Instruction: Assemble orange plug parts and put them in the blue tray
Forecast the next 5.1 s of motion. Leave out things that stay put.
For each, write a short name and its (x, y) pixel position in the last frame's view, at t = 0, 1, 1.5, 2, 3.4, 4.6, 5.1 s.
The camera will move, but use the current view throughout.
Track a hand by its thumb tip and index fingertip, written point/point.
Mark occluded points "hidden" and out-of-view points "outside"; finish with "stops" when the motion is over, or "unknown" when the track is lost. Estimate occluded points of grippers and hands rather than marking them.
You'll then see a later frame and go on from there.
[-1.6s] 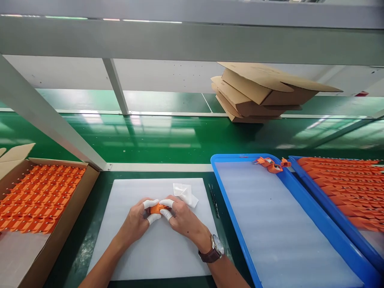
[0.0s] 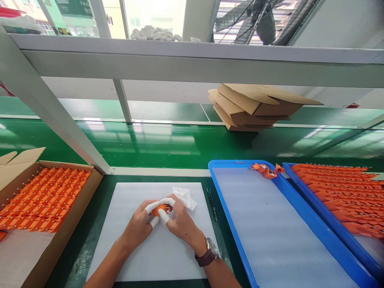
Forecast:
white wiping cloth: (184, 198) (162, 205) (164, 206) (164, 208) (166, 209) (175, 199) (168, 206)
left hand: (156, 214)/(162, 202) (156, 213)/(158, 199) (155, 212)/(156, 197) (158, 215)/(159, 204) stops
right hand: (163, 210)/(160, 204) (168, 213)/(158, 204) (167, 212)/(159, 207) (165, 211)/(159, 207) (166, 211)/(159, 204) (172, 199)/(169, 192) (165, 206)/(161, 203)

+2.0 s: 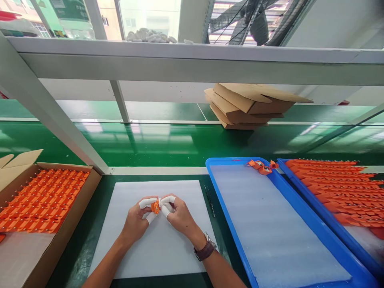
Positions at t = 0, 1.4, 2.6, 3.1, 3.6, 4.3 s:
white wiping cloth: (163, 206) (165, 206) (173, 197) (167, 204) (171, 202) (168, 206)
right hand: (164, 208)/(158, 204) (165, 209)/(158, 202) (171, 196)/(168, 190) (164, 204)/(160, 200) (171, 204)/(164, 198) (167, 209)/(161, 204)

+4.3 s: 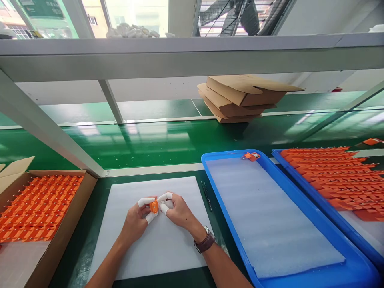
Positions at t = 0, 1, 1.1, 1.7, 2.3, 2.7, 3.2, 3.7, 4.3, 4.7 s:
right hand: (163, 207)/(157, 203) (161, 207)/(156, 199) (163, 208)/(158, 198) (160, 205)/(155, 198) (160, 200)/(158, 197) (163, 200)/(161, 196) (160, 204)/(156, 202) (161, 200)/(159, 198) (162, 199)/(159, 197) (163, 205)/(156, 200)

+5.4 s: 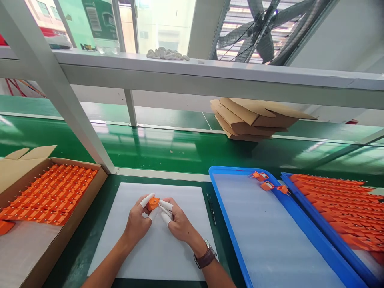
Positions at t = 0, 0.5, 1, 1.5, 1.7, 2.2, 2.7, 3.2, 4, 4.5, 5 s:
orange plug: (154, 203) (154, 203) (153, 204) (153, 205) (154, 206) (154, 206) (153, 206) (156, 208) (158, 208) stops
white wiping cloth: (164, 210) (164, 209) (161, 213) (163, 213) (163, 214) (164, 214) (163, 215) (170, 206) stops
left hand: (154, 208)/(156, 195) (154, 206)/(155, 195) (155, 207)/(153, 199) (156, 210)/(152, 203) (156, 211)/(153, 204) (156, 211)/(153, 205) (155, 211)/(152, 204) (158, 213)/(161, 199) stops
right hand: (164, 216)/(156, 208) (166, 213)/(157, 204) (162, 213)/(155, 209) (164, 213)/(157, 207) (162, 213)/(156, 210) (161, 215)/(156, 212) (163, 215)/(155, 212) (168, 205)/(164, 202) (168, 207)/(163, 203) (167, 204)/(164, 201) (170, 203)/(167, 197)

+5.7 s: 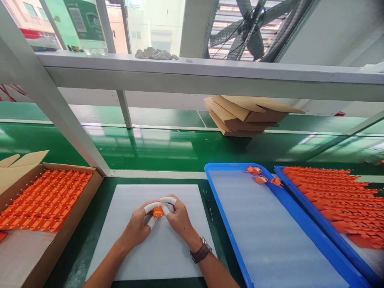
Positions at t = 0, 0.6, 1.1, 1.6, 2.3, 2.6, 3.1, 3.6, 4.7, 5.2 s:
orange plug: (158, 212) (158, 211) (154, 204) (154, 203) (155, 205) (154, 204) (153, 203) (141, 207) (2, 232) outside
white wiping cloth: (166, 207) (166, 206) (169, 200) (169, 199) (161, 206) (164, 198) (162, 182) (158, 194) (164, 197) (161, 202)
left hand: (155, 218)/(163, 204) (157, 216)/(163, 204) (149, 211)/(155, 196) (152, 210)/(152, 192) (152, 211)/(153, 193) (151, 211)/(153, 193) (154, 208)/(153, 191) (138, 210)/(145, 203) outside (4, 231)/outside
right hand: (164, 208)/(160, 203) (164, 206)/(160, 202) (168, 199)/(165, 194) (174, 204)/(167, 195) (163, 213)/(156, 200) (171, 204)/(163, 196) (175, 201)/(170, 189) (174, 204)/(171, 196) (170, 204)/(170, 201) unknown

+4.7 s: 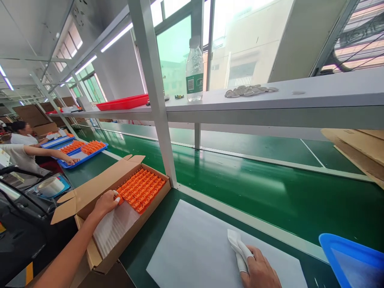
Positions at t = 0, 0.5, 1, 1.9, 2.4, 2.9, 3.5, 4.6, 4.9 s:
white wiping cloth: (236, 244) (234, 248) (231, 253) outside (273, 285) (273, 285) (273, 285) (237, 281) outside
orange plug with wired halves: outside outside outside outside outside outside (237, 273) (216, 242) (216, 242)
left hand: (118, 199)/(118, 198) (120, 198)/(118, 197) (110, 204)/(108, 191) (208, 264)/(226, 258) (208, 263)/(224, 264) (219, 269)/(231, 268) (224, 263)/(240, 262) (209, 263)/(222, 260) (211, 271)/(217, 244)

